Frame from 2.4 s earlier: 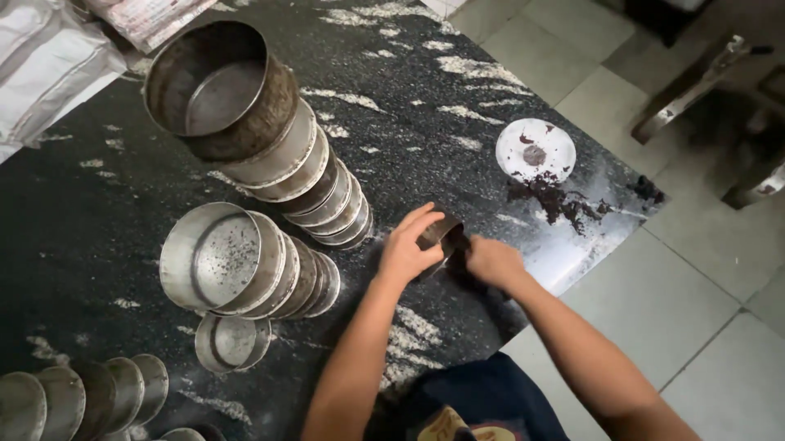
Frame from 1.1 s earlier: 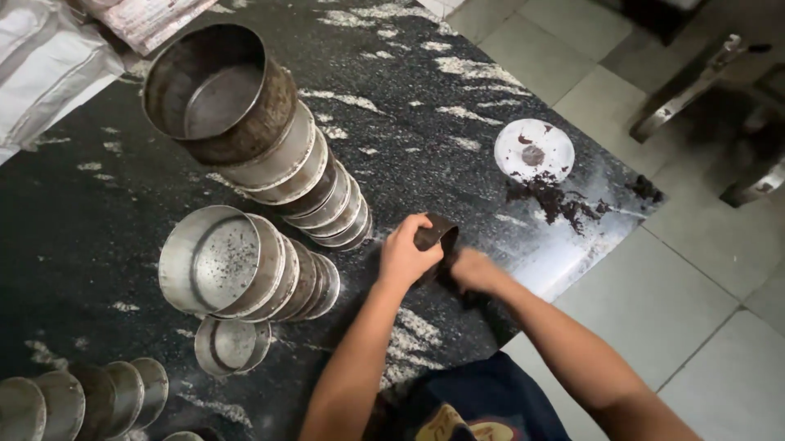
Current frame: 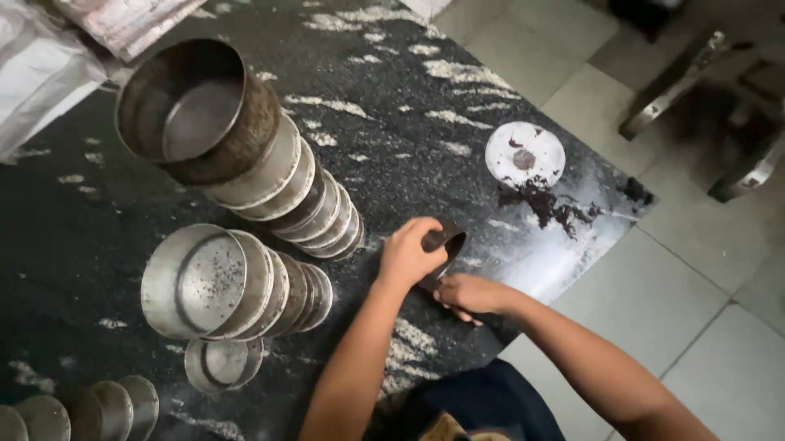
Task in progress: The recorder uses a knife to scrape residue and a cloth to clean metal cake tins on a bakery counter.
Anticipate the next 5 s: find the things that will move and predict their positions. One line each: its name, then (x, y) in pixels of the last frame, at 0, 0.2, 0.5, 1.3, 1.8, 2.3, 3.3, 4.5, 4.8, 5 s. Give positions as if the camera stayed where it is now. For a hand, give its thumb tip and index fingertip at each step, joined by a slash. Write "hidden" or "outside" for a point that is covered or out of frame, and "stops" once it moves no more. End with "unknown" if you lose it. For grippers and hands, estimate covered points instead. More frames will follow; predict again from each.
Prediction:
small dark round cake tin: (442, 252) (444, 248) (443, 250) (447, 242) (430, 264) (431, 246) (437, 246) (435, 251) (432, 248) (435, 256)
black-handled knife: (451, 287) (457, 285) (466, 283) (490, 276) (450, 292) (451, 281) (456, 294) (447, 293) stops
left hand: (440, 244)/(436, 224) (442, 241)/(437, 221) (445, 244)/(439, 223) (442, 244)/(435, 223) (440, 250)/(426, 231) (435, 252)/(424, 232) (435, 246)/(429, 222) (435, 254)/(426, 235) stops
right hand: (449, 286)/(451, 290) (463, 286)/(461, 284) (461, 279)/(464, 283) (461, 271)/(463, 270) (437, 300)/(444, 305) (448, 287)/(448, 294) (440, 280)/(449, 290) (438, 287)/(436, 290) (441, 289)/(444, 300) (456, 280)/(465, 279)

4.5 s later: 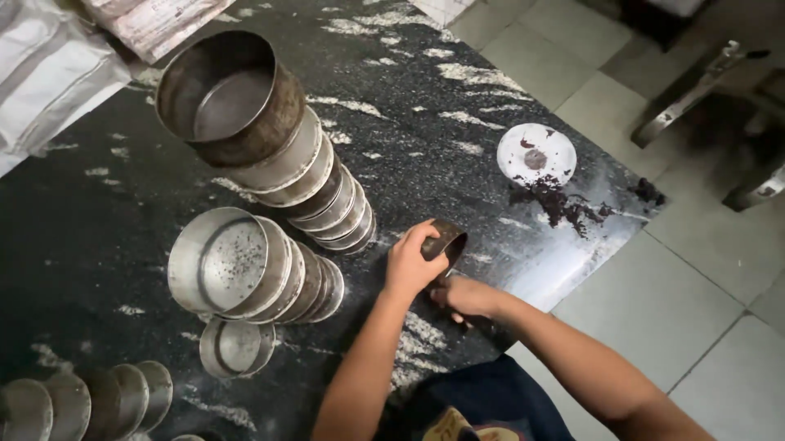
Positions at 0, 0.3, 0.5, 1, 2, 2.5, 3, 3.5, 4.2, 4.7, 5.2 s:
small dark round cake tin: (443, 249) (440, 246) (443, 254) (442, 255) (430, 238) (417, 236) (439, 216) (411, 223) (454, 247) (451, 251) (450, 258)
black-handled knife: (453, 292) (450, 287) (452, 289) (456, 296) (461, 287) (469, 328) (457, 294) (495, 282) (480, 258) (475, 281) (471, 286)
left hand: (442, 252)/(434, 233) (440, 252)/(432, 234) (439, 254)/(431, 234) (438, 264)/(430, 239) (425, 242)/(413, 225) (405, 228)/(390, 219) (437, 240)/(429, 215) (420, 230)/(395, 204) (443, 271)/(428, 239) (435, 263)/(423, 236) (434, 266)/(423, 244)
right hand: (444, 285)/(441, 289) (447, 288)/(449, 298) (461, 279)/(470, 279) (446, 295)/(455, 306) (438, 280)/(446, 295) (483, 337)/(451, 304) (458, 299)/(453, 274) (477, 268)/(478, 247) (474, 262)/(465, 239) (462, 265)/(459, 260) (465, 271)/(464, 268)

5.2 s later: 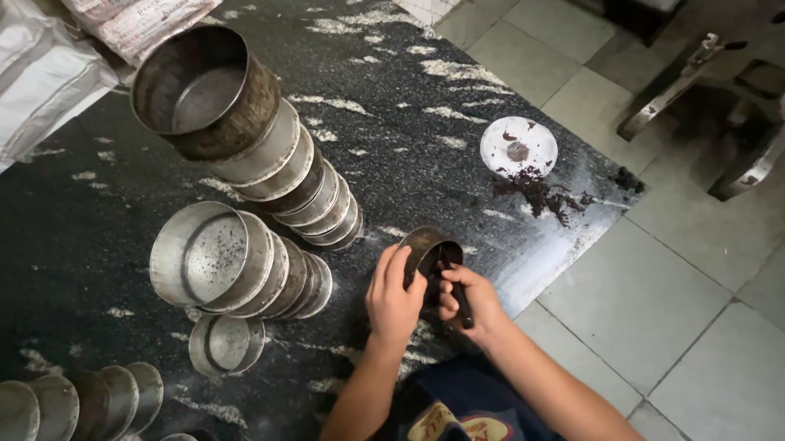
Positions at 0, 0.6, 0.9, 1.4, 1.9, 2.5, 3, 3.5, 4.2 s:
small dark round cake tin: (430, 261) (429, 249) (425, 257) (432, 266) (436, 265) (442, 267) (446, 285) (437, 289) (438, 276)
black-handled knife: (455, 288) (447, 279) (463, 274) (452, 304) (454, 299) (466, 297) (463, 312) (473, 305) (461, 327)
left hand: (416, 270)/(403, 249) (410, 263)/(398, 238) (408, 266)/(394, 240) (415, 271)/(409, 245) (419, 272)/(408, 248) (435, 283)/(417, 249) (427, 291)/(414, 270) (424, 289)/(413, 266) (427, 284)/(413, 260)
right hand: (448, 273)/(447, 271) (444, 276)/(437, 248) (449, 286)/(435, 251) (443, 302)/(427, 254) (448, 296)/(439, 248) (452, 298)/(439, 253) (458, 312)/(456, 267) (463, 307)/(454, 263) (455, 329)/(436, 284)

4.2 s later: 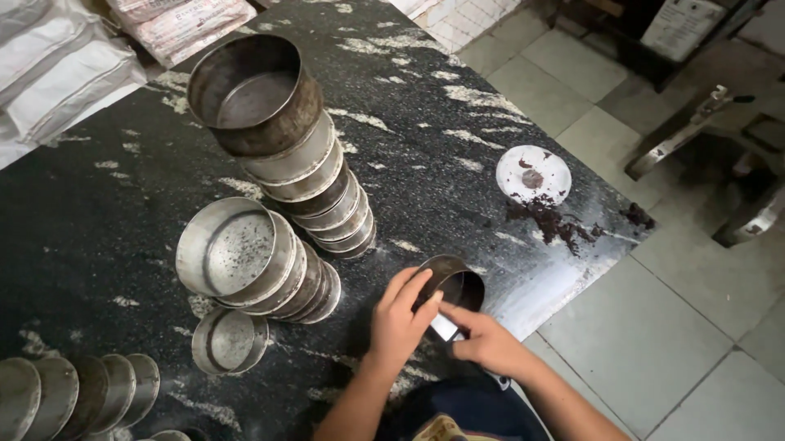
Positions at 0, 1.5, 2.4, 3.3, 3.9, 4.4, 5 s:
small dark round cake tin: (449, 289) (447, 312) (449, 313) (448, 291) (450, 303) (447, 305) (399, 275)
black-handled knife: (465, 344) (466, 356) (476, 329) (459, 352) (470, 344) (463, 359) (458, 351)
left hand: (438, 296)/(426, 272) (438, 318)/(432, 288) (441, 319)/(434, 286) (435, 299)/(423, 275) (439, 320)/(431, 285) (437, 315)/(430, 287) (390, 272)/(376, 254)
right hand: (459, 345)/(444, 299) (459, 347)/(449, 300) (467, 328)/(457, 294) (453, 359)/(438, 307) (463, 342)/(455, 295) (460, 352)/(443, 308) (463, 356)/(455, 320)

